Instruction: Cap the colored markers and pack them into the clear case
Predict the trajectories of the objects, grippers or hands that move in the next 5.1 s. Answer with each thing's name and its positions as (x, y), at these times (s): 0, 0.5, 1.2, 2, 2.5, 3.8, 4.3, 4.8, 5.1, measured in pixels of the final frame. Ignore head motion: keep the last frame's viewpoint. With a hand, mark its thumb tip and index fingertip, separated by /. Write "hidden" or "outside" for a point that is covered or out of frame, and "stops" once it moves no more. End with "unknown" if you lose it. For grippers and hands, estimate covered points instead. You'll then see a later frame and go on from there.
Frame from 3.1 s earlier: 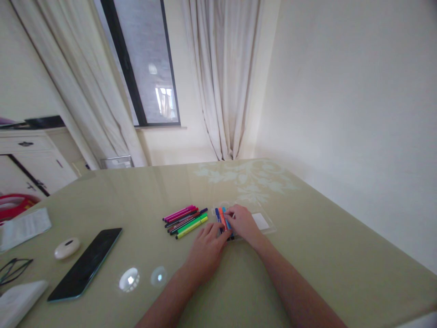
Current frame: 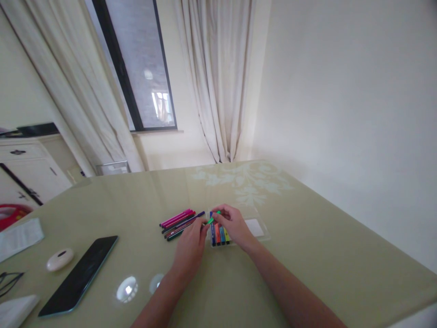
bright green marker: (209, 221) (216, 224) (214, 220) (228, 220) (227, 227) (225, 229) stops
dark green marker: (175, 235) (175, 235) (175, 235) (175, 235) (175, 235) (205, 223) (215, 214) (225, 215) (231, 222)
left hand: (206, 224)/(208, 224) (209, 228)/(215, 223) (215, 229)/(214, 222) (220, 246)/(232, 232) (219, 247)/(232, 236) (204, 220)/(208, 229) (211, 226)/(214, 223) (224, 244)/(223, 228) (226, 249)/(228, 232)
right hand: (213, 214)/(213, 212) (217, 207)/(223, 205) (219, 206)/(222, 202) (228, 210)/(227, 204) (229, 219)/(225, 218) (211, 218)/(212, 222) (224, 202)/(225, 205) (228, 199)/(226, 198) (230, 208)/(229, 207)

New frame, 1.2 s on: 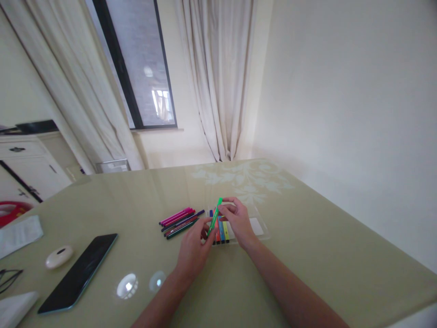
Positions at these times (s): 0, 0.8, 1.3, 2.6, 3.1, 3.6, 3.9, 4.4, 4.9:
bright green marker: (214, 219) (227, 219) (227, 225) stops
dark green marker: (182, 230) (182, 230) (182, 230) (205, 221) (215, 213) (225, 214) (232, 220) (228, 226) (227, 230)
left hand: (215, 228)/(214, 220) (220, 244)/(232, 230) (218, 246)/(232, 234) (204, 219)/(207, 227) (211, 224)/(214, 221) (224, 243)/(223, 226) (225, 248)/(228, 231) (222, 246)/(233, 233) (222, 242)/(228, 230)
right hand: (219, 204)/(222, 201) (228, 209)/(227, 203) (229, 218)/(225, 217) (211, 216)/(211, 220) (224, 201)/(225, 204) (229, 198)/(226, 197) (230, 206)/(229, 206) (228, 214)/(225, 209) (229, 218)/(223, 219)

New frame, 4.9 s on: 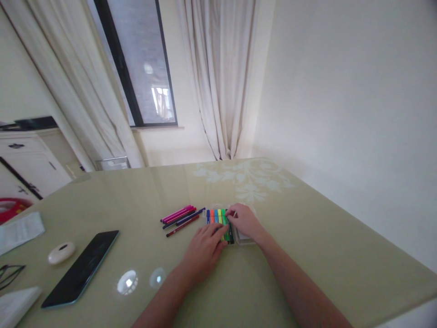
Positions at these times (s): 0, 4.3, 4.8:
brown marker: (183, 226) (237, 217) (236, 223)
right hand: (230, 216)/(224, 217) (234, 202)/(233, 202) (231, 210)/(230, 208)

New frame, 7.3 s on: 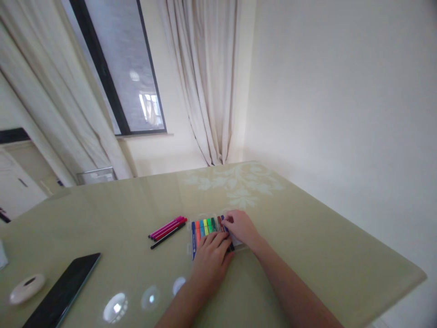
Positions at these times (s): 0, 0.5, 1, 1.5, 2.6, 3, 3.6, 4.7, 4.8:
black marker: (168, 235) (176, 229) (177, 229) (206, 228) (230, 230) (230, 231) (230, 232) (230, 236) (230, 236)
left hand: (231, 251)/(233, 240) (175, 231)/(174, 228) (174, 229)/(171, 230) (207, 231)/(209, 224) (224, 252)/(230, 234) (222, 252)/(231, 238) (222, 252)/(231, 238) (224, 254)/(233, 250) (222, 252)/(230, 243)
right hand: (224, 221)/(224, 226) (226, 213)/(227, 220) (223, 213)/(224, 220) (209, 217)/(212, 228) (226, 216)/(225, 214) (227, 220)/(225, 216) (227, 220)/(227, 218) (226, 216)/(220, 216) (226, 216)/(220, 216)

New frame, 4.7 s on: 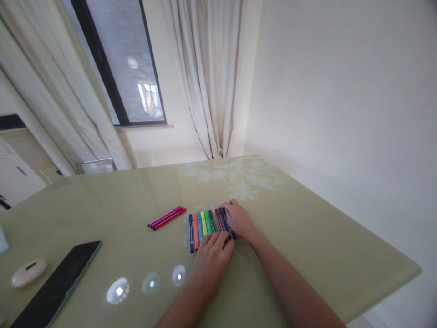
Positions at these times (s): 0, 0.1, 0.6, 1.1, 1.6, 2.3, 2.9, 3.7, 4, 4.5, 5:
left hand: (223, 245)/(232, 241) (221, 243)/(229, 235) (221, 243)/(226, 234) (221, 244)/(226, 234) (222, 244)/(226, 233) (223, 244)/(226, 235) (223, 244)/(226, 234) (222, 244)/(227, 230) (222, 243)/(230, 230) (220, 244)/(232, 229) (214, 232)/(217, 222)

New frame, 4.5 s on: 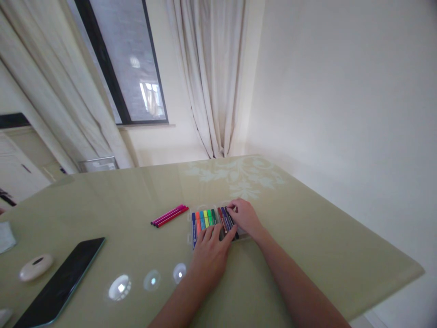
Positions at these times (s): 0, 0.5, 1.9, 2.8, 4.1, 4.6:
crimson marker: (173, 218) (173, 218) (213, 215) (227, 224) stops
left hand: (222, 242)/(234, 227) (216, 231)/(219, 220) (209, 219)/(212, 219) (225, 244)/(230, 228) (226, 240)/(230, 230) (167, 218)/(166, 216)
right hand: (228, 207)/(226, 210) (231, 205)/(229, 207) (220, 209)/(217, 209) (225, 213)/(224, 211) stops

